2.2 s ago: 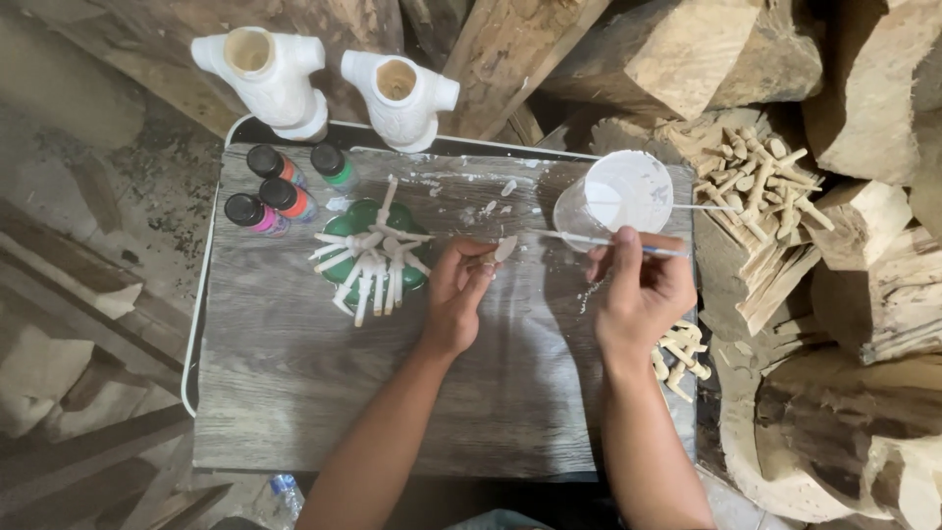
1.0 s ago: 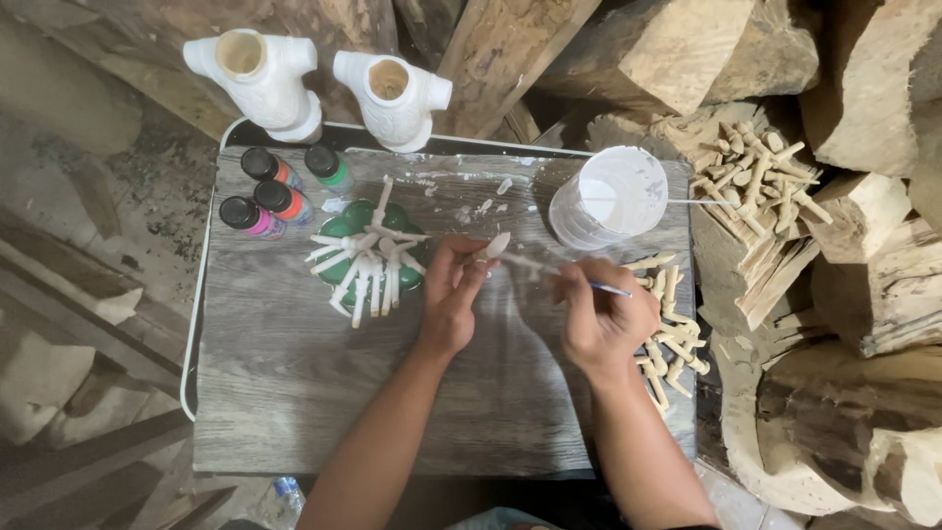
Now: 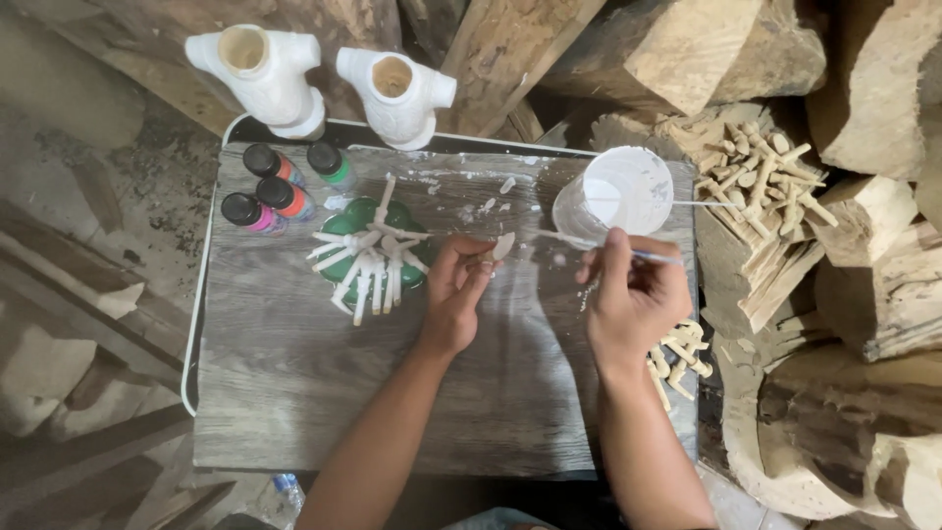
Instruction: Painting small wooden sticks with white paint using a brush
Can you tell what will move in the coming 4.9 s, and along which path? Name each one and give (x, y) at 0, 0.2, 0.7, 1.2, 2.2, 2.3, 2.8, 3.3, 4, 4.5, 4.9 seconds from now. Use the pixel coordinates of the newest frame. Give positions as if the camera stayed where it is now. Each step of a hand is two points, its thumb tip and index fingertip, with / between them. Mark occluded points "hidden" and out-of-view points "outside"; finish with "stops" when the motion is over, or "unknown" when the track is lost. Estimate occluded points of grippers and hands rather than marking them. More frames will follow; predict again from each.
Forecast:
thin blue-handled paintbrush: (608, 247) (572, 267) (584, 262) (607, 251) (579, 257) (595, 248) (584, 256) (600, 249) (594, 251) (707, 240) (679, 212)
right hand: (621, 231)/(613, 246) (572, 252)/(576, 267) (597, 251)/(589, 264) (617, 238)/(608, 251) (603, 242)/(587, 256) (614, 236)/(603, 248) (605, 238)/(591, 253) (623, 233)/(611, 245) (616, 235)/(606, 248) (752, 267)/(742, 261) (726, 219)/(705, 218)

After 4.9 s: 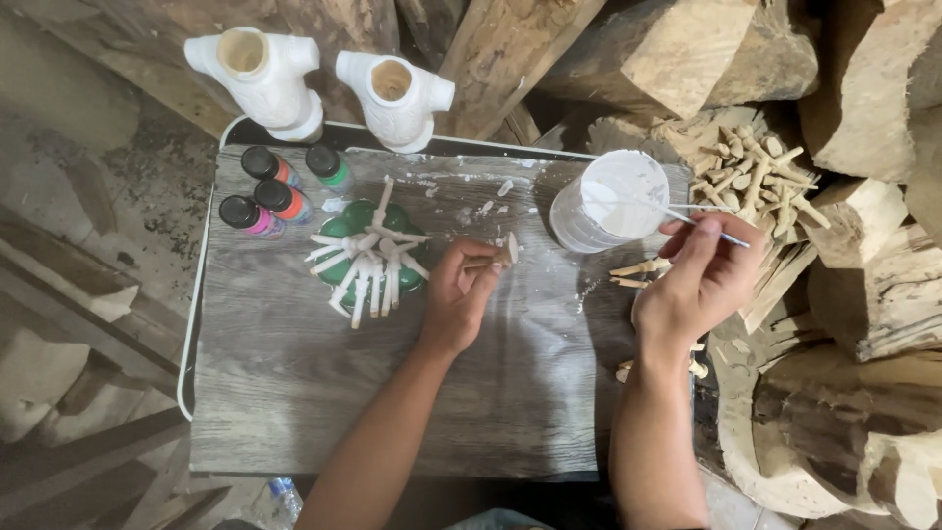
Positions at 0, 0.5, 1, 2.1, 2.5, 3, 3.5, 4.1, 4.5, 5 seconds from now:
thin blue-handled paintbrush: (674, 213) (658, 208) (649, 206) (648, 208) (646, 207) (667, 210) (673, 225) (584, 255) (579, 251) (589, 257)
right hand: (720, 220)/(700, 220) (697, 213)/(679, 212) (669, 205)/(655, 204) (675, 205)/(660, 203) (666, 205)/(653, 203) (721, 211)/(693, 210) (750, 231)/(735, 236) (615, 247)/(603, 256) (597, 244)/(580, 251) (610, 250)/(591, 257)

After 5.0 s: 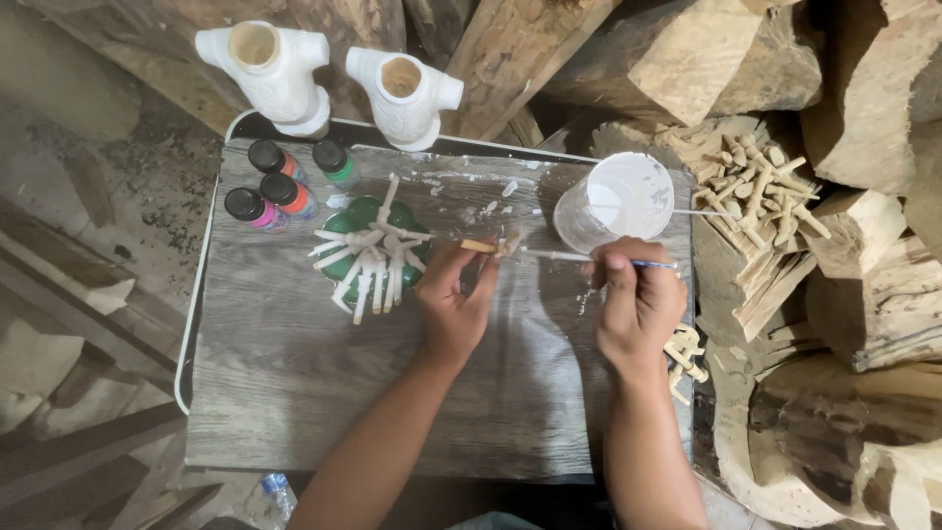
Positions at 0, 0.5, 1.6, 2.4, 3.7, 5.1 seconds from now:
thin blue-handled paintbrush: (596, 259) (587, 257) (591, 261) (573, 266) (605, 253) (571, 279)
right hand: (617, 252)/(598, 260) (597, 254)/(582, 262) (609, 259)/(588, 262) (576, 262)/(563, 266) (632, 250)/(609, 257) (576, 284)/(561, 282)

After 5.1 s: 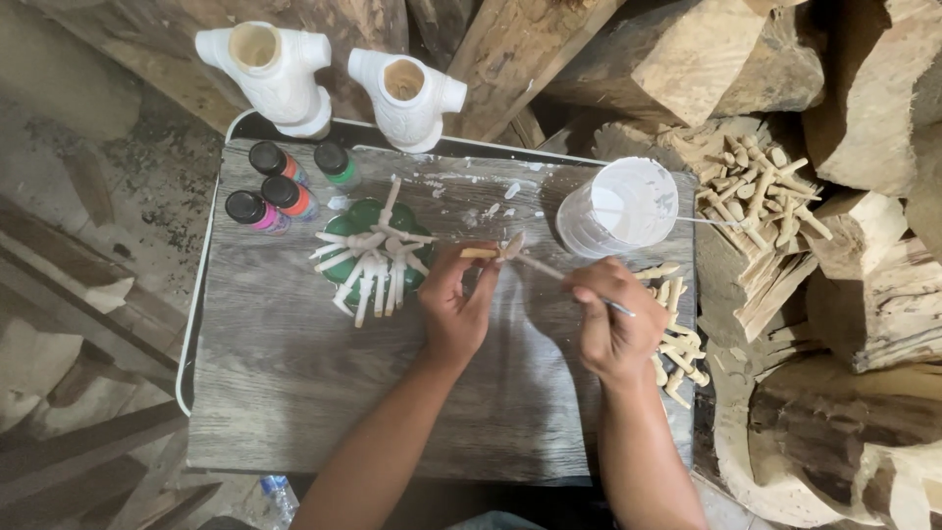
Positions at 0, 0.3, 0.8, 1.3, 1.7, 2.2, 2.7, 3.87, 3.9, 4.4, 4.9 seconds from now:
thin blue-handled paintbrush: (574, 284) (584, 278) (582, 270) (580, 275) (579, 281) (577, 280) (594, 270) (576, 286) (577, 287) (590, 275) (595, 277)
right hand: (579, 290)/(564, 287) (598, 283)/(581, 285) (600, 269)/(584, 278) (594, 274)/(576, 280) (592, 277)/(575, 285) (586, 279)/(571, 284) (613, 275)/(597, 278) (590, 286)/(576, 290) (588, 289)/(574, 293) (607, 275)/(591, 280) (615, 281)/(598, 284)

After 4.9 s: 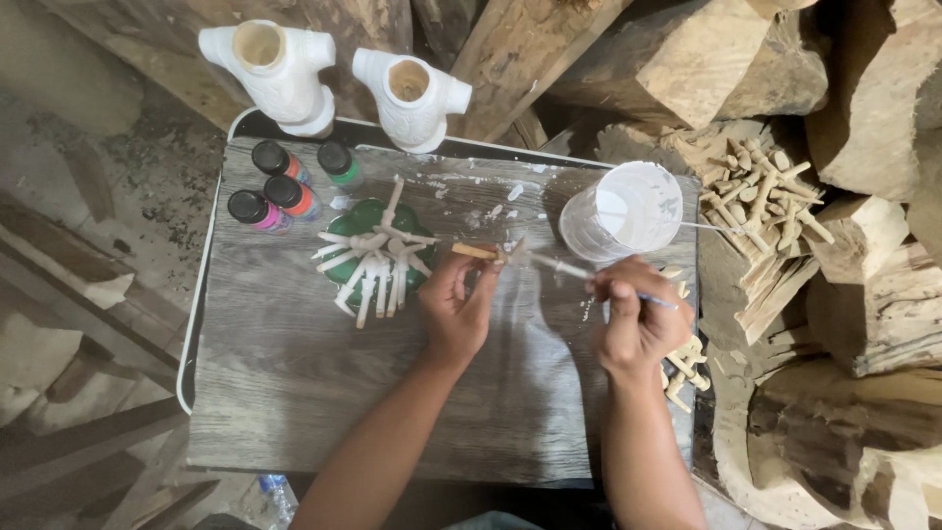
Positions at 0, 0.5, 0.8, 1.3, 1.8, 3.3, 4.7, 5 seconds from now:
thin blue-handled paintbrush: (599, 280) (585, 287) (582, 285) (596, 285) (607, 268) (597, 282) (616, 272) (580, 285)
right hand: (619, 285)/(602, 287) (599, 291)/(581, 292) (597, 295)/(582, 296) (617, 290)/(599, 292) (625, 269)/(606, 277) (608, 276)/(593, 283) (634, 267)/(619, 274) (577, 285)/(571, 294)

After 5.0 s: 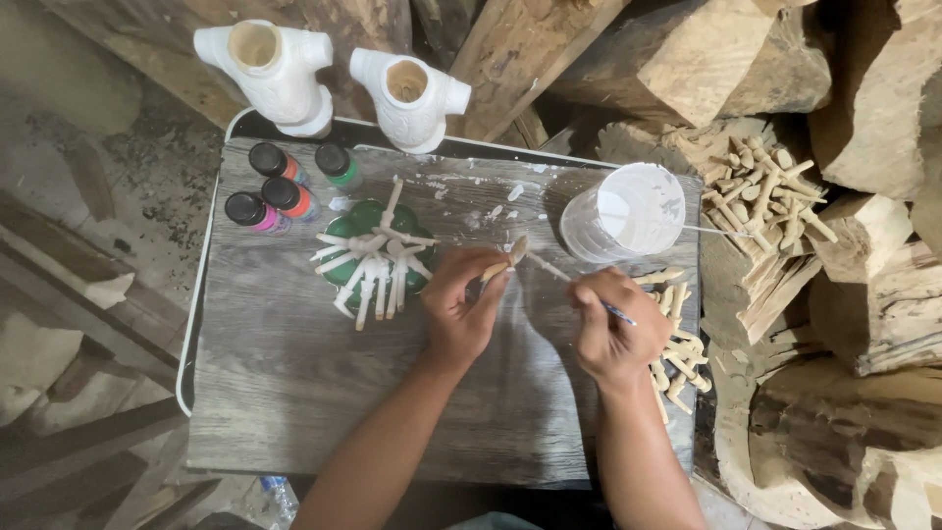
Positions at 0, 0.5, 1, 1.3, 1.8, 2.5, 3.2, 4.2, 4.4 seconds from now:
thin blue-handled paintbrush: (580, 287) (581, 285) (597, 276) (596, 272) (594, 268) (585, 283) (590, 278) (595, 274) (587, 281)
right hand: (577, 287)/(571, 295) (580, 286)/(571, 290) (603, 274)/(591, 282) (605, 270)/(593, 282) (613, 260)/(597, 276) (588, 277)/(578, 288) (594, 274)/(581, 283) (603, 270)/(590, 281) (587, 273)/(577, 282)

